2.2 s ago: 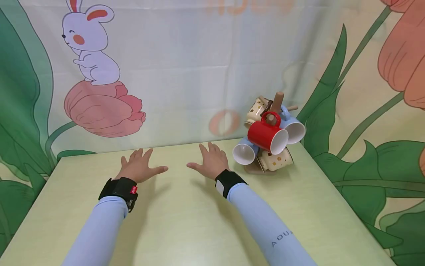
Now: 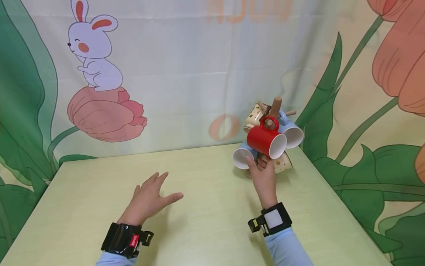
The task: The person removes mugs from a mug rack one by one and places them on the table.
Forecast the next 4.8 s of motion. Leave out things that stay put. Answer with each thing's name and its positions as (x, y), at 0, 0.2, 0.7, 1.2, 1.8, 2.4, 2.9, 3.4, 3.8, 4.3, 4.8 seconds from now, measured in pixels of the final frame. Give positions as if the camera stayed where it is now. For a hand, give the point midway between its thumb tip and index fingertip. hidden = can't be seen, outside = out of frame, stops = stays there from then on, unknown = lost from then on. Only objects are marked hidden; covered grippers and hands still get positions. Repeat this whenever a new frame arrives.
red mug: (266, 140) (266, 140) (266, 141) (267, 141) (266, 142) (262, 147) (245, 161) (226, 174) (218, 186) (211, 199) (208, 205)
right hand: (246, 153) (251, 148) (256, 142) (258, 140) (260, 141) (260, 145) (241, 153) (223, 164) (214, 174) (205, 185) (201, 194)

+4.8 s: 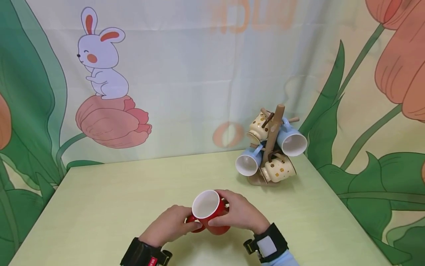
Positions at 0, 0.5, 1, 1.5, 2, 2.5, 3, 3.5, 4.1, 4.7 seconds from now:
red mug: (211, 211) (213, 212) (210, 212) (193, 205) (169, 195) (136, 185) (113, 184) (103, 187) stops
left hand: (199, 215) (198, 214) (194, 211) (180, 206) (161, 198) (133, 190) (113, 191) (105, 193) (107, 197) (106, 196)
right hand: (204, 200) (206, 200) (206, 197) (217, 190) (224, 192) (225, 194) stops

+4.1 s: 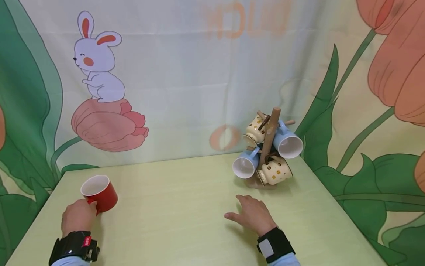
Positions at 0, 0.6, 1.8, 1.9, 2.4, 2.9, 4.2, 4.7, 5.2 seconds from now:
left hand: (103, 200) (102, 200) (109, 215) (114, 215) (137, 207) (159, 198) (170, 198) (173, 202) (176, 205)

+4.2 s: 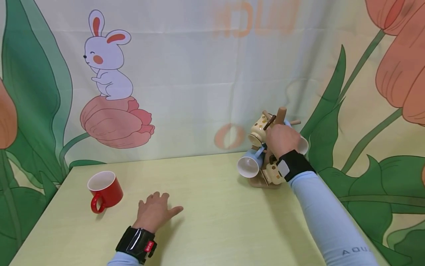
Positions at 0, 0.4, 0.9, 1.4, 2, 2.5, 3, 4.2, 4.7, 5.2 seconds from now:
wooden mug rack: hidden (270, 148) (271, 148) (274, 145) (275, 143) stops
left hand: (175, 195) (178, 199) (180, 202) (180, 204) stops

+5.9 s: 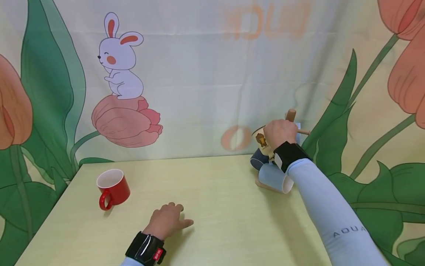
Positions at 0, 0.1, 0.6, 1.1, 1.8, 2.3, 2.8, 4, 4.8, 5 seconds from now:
cream patterned mug with brown rim: (263, 140) (263, 140) (265, 142) (268, 144) (271, 145) (274, 145) (274, 145) (273, 142) stops
right hand: (264, 137) (264, 137) (265, 135) (265, 134) (266, 136) (269, 135) (270, 136) (261, 146) stops

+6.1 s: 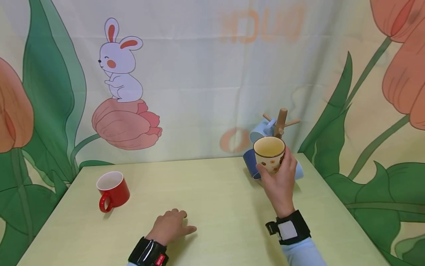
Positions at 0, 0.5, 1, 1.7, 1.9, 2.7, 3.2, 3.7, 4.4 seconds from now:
cream patterned mug with brown rim: (270, 154) (256, 173) (238, 190) (220, 221) (219, 225) (220, 219) (208, 206) (189, 195) (157, 183)
left hand: (189, 214) (190, 212) (193, 207) (201, 212) (201, 216) (204, 216) (195, 207) (180, 197) (154, 187)
right hand: (259, 153) (247, 166) (232, 178) (213, 206) (213, 208) (219, 201) (225, 194) (230, 199) (231, 201)

